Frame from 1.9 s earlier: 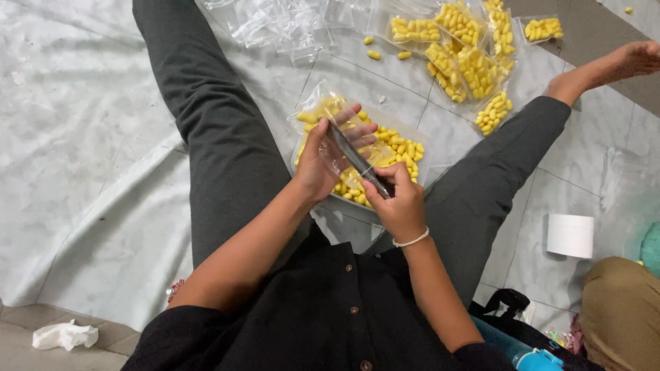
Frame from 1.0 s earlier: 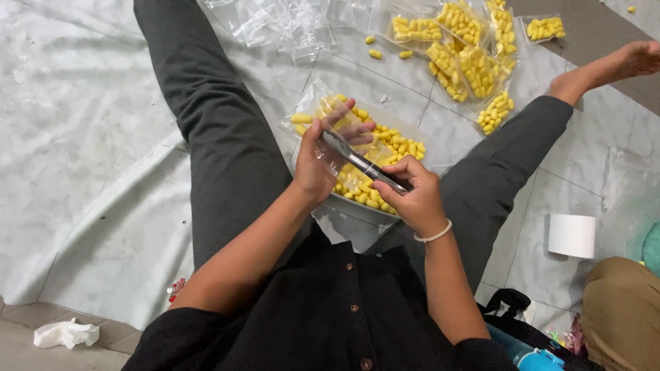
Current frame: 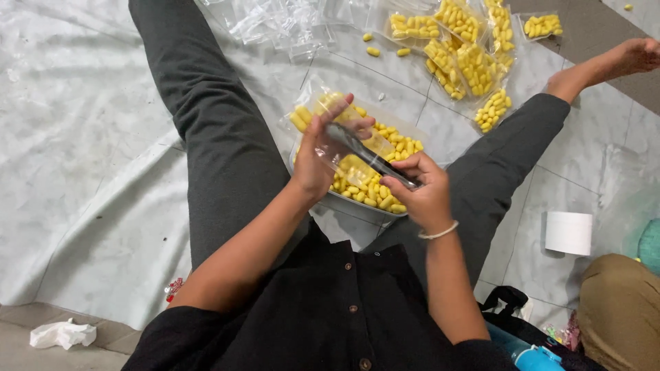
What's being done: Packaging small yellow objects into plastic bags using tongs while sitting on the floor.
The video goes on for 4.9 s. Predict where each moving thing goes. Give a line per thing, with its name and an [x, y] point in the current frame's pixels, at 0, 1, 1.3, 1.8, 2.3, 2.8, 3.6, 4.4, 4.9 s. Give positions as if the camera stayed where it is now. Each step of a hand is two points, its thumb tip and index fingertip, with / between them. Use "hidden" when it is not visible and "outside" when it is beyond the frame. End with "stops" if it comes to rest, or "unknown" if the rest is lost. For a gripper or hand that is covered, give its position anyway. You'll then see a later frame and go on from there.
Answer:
metal tongs with black tips: [372, 158] [353, 153] [392, 163] [403, 181] [414, 177] [401, 174] [456, 218] [467, 218] [442, 182]
small clear plastic bag: [335, 136] [326, 131] [305, 115] [309, 116] [308, 117] [307, 118] [368, 161] [385, 161] [333, 137]
left hand: [310, 117]/[347, 97] [310, 113]/[343, 93] [290, 101]/[313, 78] [291, 103]/[308, 79] [291, 102]/[308, 78] [291, 102]/[309, 80] [355, 146]/[371, 132] [376, 148]/[390, 135] [318, 113]/[328, 119]
right hand: [384, 178]/[395, 161] [358, 170]/[369, 155] [404, 184]/[413, 167] [408, 197]/[413, 180] [420, 191]/[425, 177] [407, 189]/[408, 171] [455, 228]/[463, 218] [469, 233]/[476, 216] [451, 203]/[458, 181]

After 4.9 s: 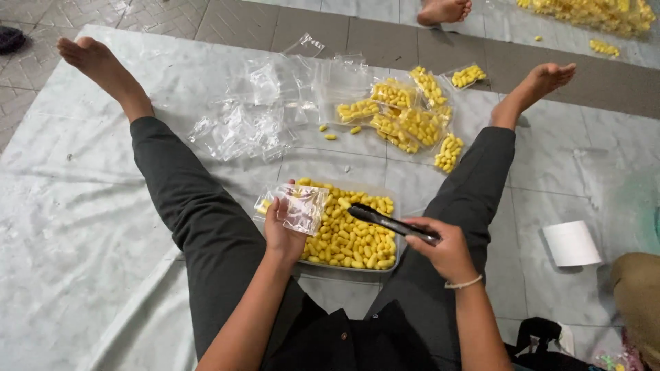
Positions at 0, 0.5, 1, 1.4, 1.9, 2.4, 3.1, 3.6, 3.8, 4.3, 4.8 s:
metal tongs with black tips: [393, 224] [380, 234] [379, 233] [377, 234] [368, 228] [366, 229] [340, 238] [388, 219] [375, 217] [369, 214] [391, 231]
small clear plastic bag: [294, 207] [291, 204] [294, 204] [291, 202] [291, 202] [293, 200] [316, 217] [280, 210] [285, 211] [290, 214] [301, 199]
small yellow oval piece: [344, 203] [329, 215] [333, 215] hidden hidden hidden hidden hidden hidden hidden [351, 206]
left hand: [276, 192]/[288, 194] [274, 188]/[286, 191] [279, 193]/[295, 178] [278, 194]/[292, 178] [275, 194]/[289, 178] [277, 193]/[291, 176] [305, 206]/[317, 188] [269, 200]/[279, 181] [273, 199]/[286, 182] [279, 200]/[294, 184] [289, 186]/[298, 168]
right hand: [405, 239]/[406, 220] [390, 251]/[391, 233] [389, 248]/[391, 232] [389, 247]/[390, 232] [377, 240]/[379, 228] [378, 241]/[379, 231] [346, 248]/[347, 241] [393, 235]/[400, 220] [385, 231]/[385, 213] [380, 227]/[376, 211] [401, 249]/[403, 231]

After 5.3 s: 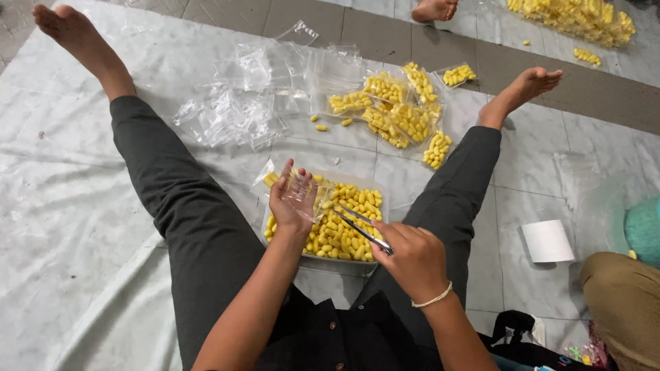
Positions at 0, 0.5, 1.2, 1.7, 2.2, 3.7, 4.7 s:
metal tongs with black tips: [364, 229] [365, 229] [339, 221] [343, 216] [351, 214] [345, 204] [325, 199]
small clear plastic bag: [295, 193] [294, 190] [303, 191] [312, 192] [311, 184] [310, 184] [307, 190]
small yellow oval piece: [329, 205] [285, 190] [294, 191] [302, 186] [311, 180] hidden hidden
left hand: [284, 179]/[291, 161] [278, 180]/[291, 159] [290, 180]/[307, 159] [299, 182]/[319, 160] [301, 175]/[309, 159] [286, 173]/[304, 159] [293, 184]/[318, 168]
right hand: [375, 242]/[374, 227] [375, 247]/[378, 226] [348, 237]/[352, 217] [348, 232]/[353, 212] [356, 229]/[362, 209] [354, 218]/[357, 200] [336, 220]/[346, 206]

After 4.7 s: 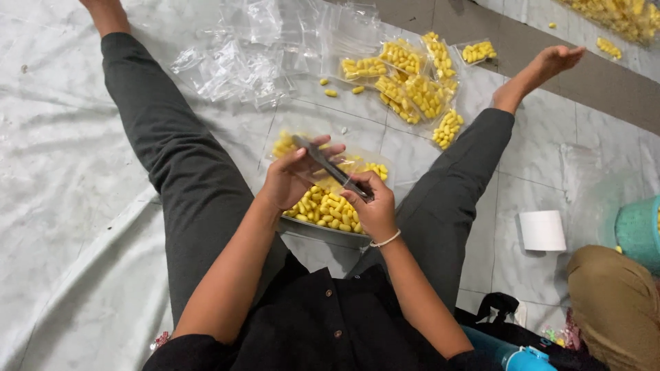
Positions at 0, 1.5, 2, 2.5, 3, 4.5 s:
metal tongs with black tips: [332, 168] [389, 210] [356, 171] [365, 171] [366, 173] [341, 160]
small clear plastic bag: [315, 157] [286, 146] [274, 140] [269, 139] [273, 140] [309, 142]
small yellow oval piece: hidden hidden hidden [321, 149] [317, 153] [294, 130]
left hand: [301, 148]/[328, 134] [268, 128]/[276, 108] [255, 126]/[257, 103] [249, 123]/[253, 102] [255, 123]/[259, 101] [292, 131]/[300, 103]
right hand: [342, 191]/[352, 177] [395, 223]/[396, 207] [362, 186]/[364, 169] [378, 185]/[378, 168] [375, 187]/[379, 170] [354, 176]/[358, 158]

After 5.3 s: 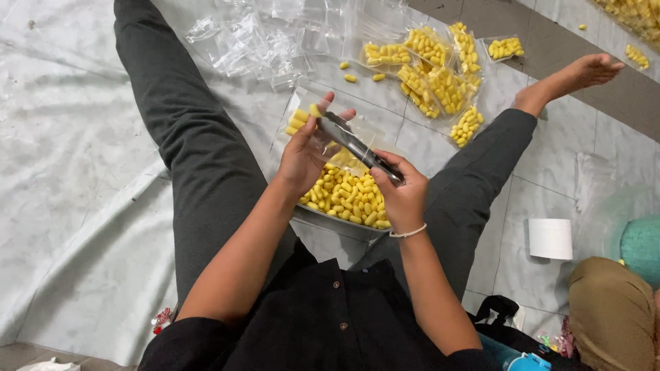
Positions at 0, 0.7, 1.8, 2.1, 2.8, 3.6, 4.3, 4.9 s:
metal tongs with black tips: [359, 147] [354, 156] [358, 147] [354, 141] [383, 158] [375, 157] [364, 149] [367, 151]
small yellow oval piece: [316, 110] [308, 120] [316, 108] [308, 106] [324, 137] [311, 121] [314, 111] [315, 112]
left hand: [311, 116]/[329, 94] [302, 114]/[316, 96] [315, 117]/[326, 91] [315, 118]/[331, 98] [307, 118]/[331, 104] [315, 122]/[335, 107] [326, 127]/[345, 107] [324, 125]/[347, 109]
right hand: [372, 167]/[378, 150] [364, 178]/[372, 161] [368, 167]/[378, 154] [368, 156]/[376, 145] [393, 176]/[396, 155] [384, 179]/[388, 153] [374, 168]/[381, 151] [375, 171]/[381, 151]

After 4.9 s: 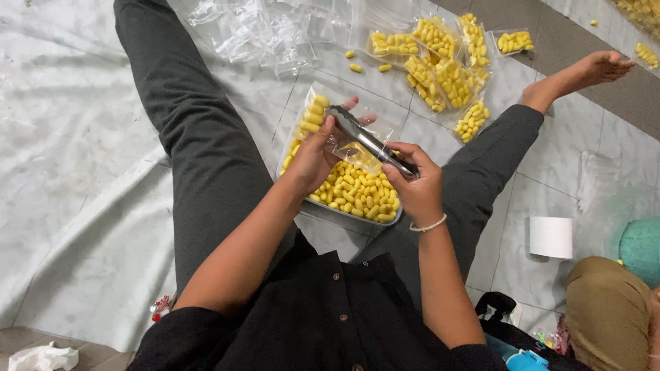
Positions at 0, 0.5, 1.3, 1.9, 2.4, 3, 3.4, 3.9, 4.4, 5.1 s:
metal tongs with black tips: [373, 143] [405, 194] [367, 163] [348, 151] [387, 163] [398, 166] [398, 168] [393, 164] [400, 160] [385, 171]
small clear plastic bag: [343, 127] [302, 110] [271, 95] [287, 104] [299, 107] [320, 117] [335, 122] [351, 138] [351, 132] [350, 142]
small yellow oval piece: [322, 101] [276, 88] [250, 78] [265, 79] [278, 78] [303, 82] [325, 92] [341, 110] [336, 104] [340, 113]
left hand: [331, 114]/[355, 99] [290, 99]/[295, 78] [264, 95]/[269, 67] [276, 98]/[287, 70] [292, 103]/[299, 69] [316, 114]/[320, 74] [336, 127]/[341, 81] [358, 132]/[363, 116] [358, 130]/[365, 115] [356, 139]/[377, 123]
right hand: [381, 164]/[388, 143] [409, 208]/[413, 191] [373, 179]/[378, 162] [349, 166]/[357, 154] [389, 180]/[399, 163] [402, 183]/[408, 165] [415, 178]/[411, 167] [410, 182]/[410, 168] [406, 178]/[413, 160] [385, 184]/[392, 166]

